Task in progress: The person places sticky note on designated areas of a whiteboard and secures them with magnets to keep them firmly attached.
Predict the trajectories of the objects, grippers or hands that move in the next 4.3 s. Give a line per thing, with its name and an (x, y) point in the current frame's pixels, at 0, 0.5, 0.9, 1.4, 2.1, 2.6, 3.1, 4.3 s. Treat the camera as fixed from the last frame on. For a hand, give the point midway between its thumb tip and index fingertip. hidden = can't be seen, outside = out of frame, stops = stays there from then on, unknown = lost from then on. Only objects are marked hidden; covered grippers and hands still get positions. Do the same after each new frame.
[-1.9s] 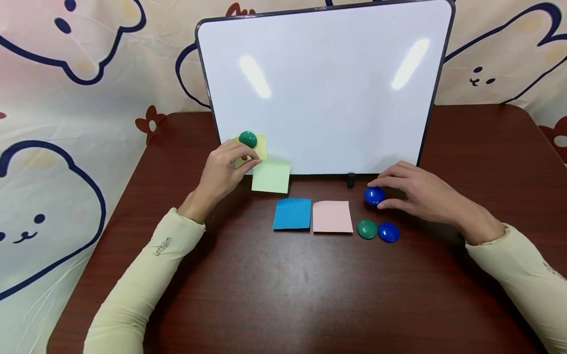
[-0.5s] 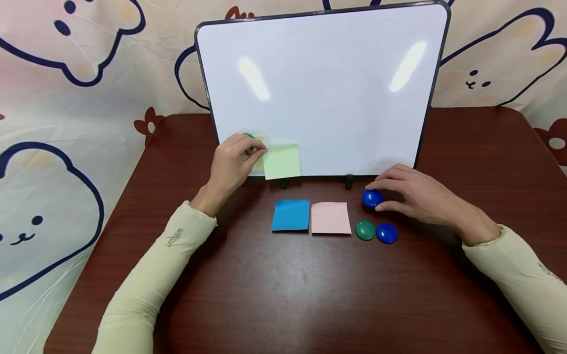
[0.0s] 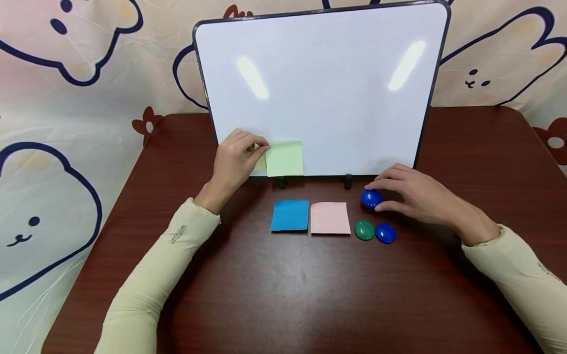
round blue magnet: (371, 199) (372, 198) (371, 198) (371, 198) (365, 197) (361, 187) (358, 184) (355, 176)
right hand: (367, 201) (367, 201) (367, 201) (367, 201) (361, 200) (358, 191) (354, 187) (350, 179)

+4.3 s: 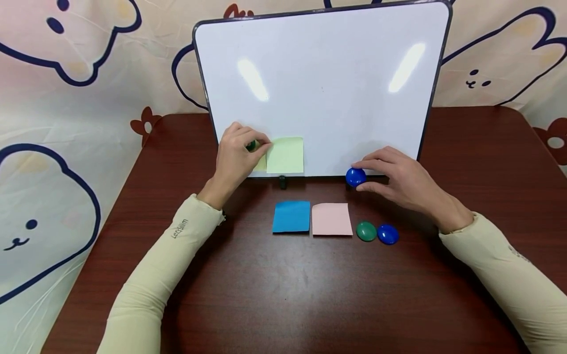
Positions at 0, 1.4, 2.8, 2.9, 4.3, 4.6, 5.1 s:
round blue magnet: (356, 177) (340, 168) (328, 164) (327, 163) (307, 155) (302, 151) (298, 150)
right hand: (352, 180) (335, 171) (323, 167) (323, 166) (301, 157) (297, 154) (292, 153)

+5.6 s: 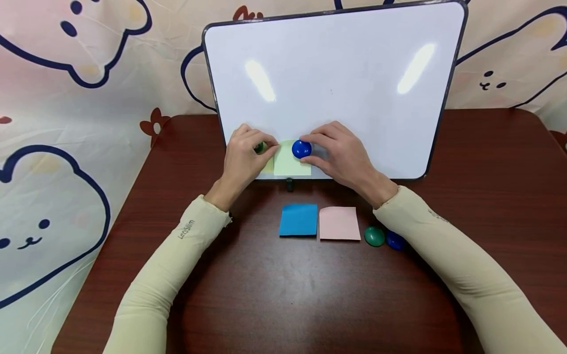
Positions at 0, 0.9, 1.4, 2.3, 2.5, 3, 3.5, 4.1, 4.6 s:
left hand: (273, 145) (273, 145) (273, 145) (273, 145) (272, 146) (271, 155) (279, 185) (280, 201) (281, 204)
right hand: (296, 151) (292, 147) (288, 145) (286, 146) (286, 146) (303, 149) (323, 179) (345, 211) (365, 238)

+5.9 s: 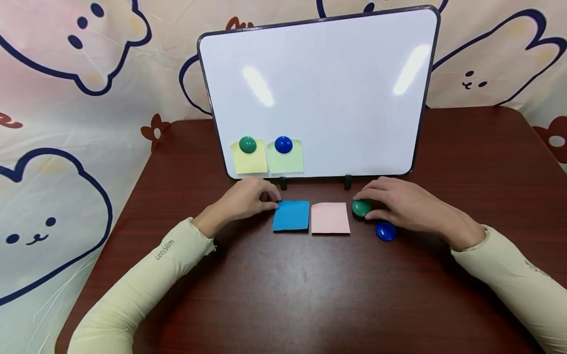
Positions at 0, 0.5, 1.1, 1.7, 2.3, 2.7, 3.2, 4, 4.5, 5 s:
blue sticky note: (291, 216) (292, 216) (291, 217) (289, 213) (286, 200) (291, 191) (298, 185) (303, 178) (304, 177) (307, 174)
round green magnet: (361, 207) (362, 204) (363, 204) (364, 203) (363, 202) (362, 203) (362, 203) (362, 202) (363, 191) (360, 181)
left hand: (273, 205) (273, 204) (274, 204) (273, 197) (270, 183) (275, 177) (278, 173) (283, 166) (285, 165) (287, 162)
right hand: (355, 209) (355, 205) (357, 206) (358, 206) (359, 204) (357, 205) (356, 206) (356, 204) (358, 195) (358, 185)

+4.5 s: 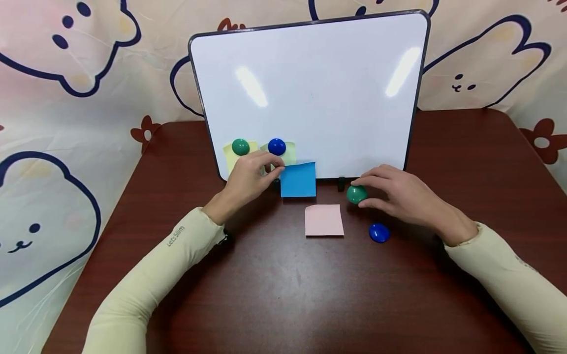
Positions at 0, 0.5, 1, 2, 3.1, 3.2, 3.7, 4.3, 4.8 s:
blue sticky note: (298, 180) (301, 177) (303, 176) (305, 174) (313, 165) (314, 164) (316, 162) stops
round green magnet: (356, 194) (354, 184) (353, 182) (353, 177) (352, 174) (353, 173) (352, 173) (346, 170) (344, 168)
left hand: (279, 168) (280, 165) (281, 165) (285, 163) (293, 154) (293, 155) (295, 151) stops
right hand: (352, 197) (351, 188) (349, 185) (349, 181) (350, 177) (349, 178) (349, 177) (343, 174) (340, 172)

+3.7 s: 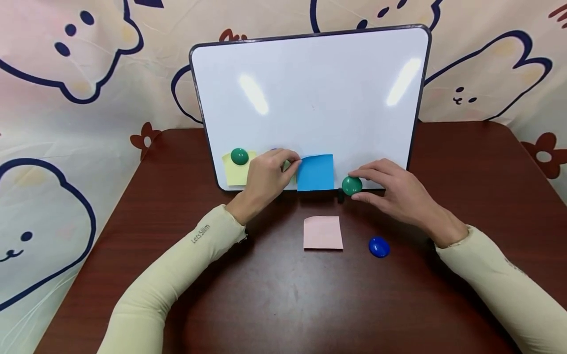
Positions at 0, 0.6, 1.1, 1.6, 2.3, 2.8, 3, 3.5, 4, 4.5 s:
round green magnet: (352, 185) (346, 181) (344, 180) (340, 176) (335, 174) (333, 173) (332, 171) (330, 169) (327, 168) (326, 162)
right hand: (349, 189) (342, 186) (340, 183) (336, 180) (331, 176) (328, 174) (327, 173) (325, 171) (321, 169) (321, 164)

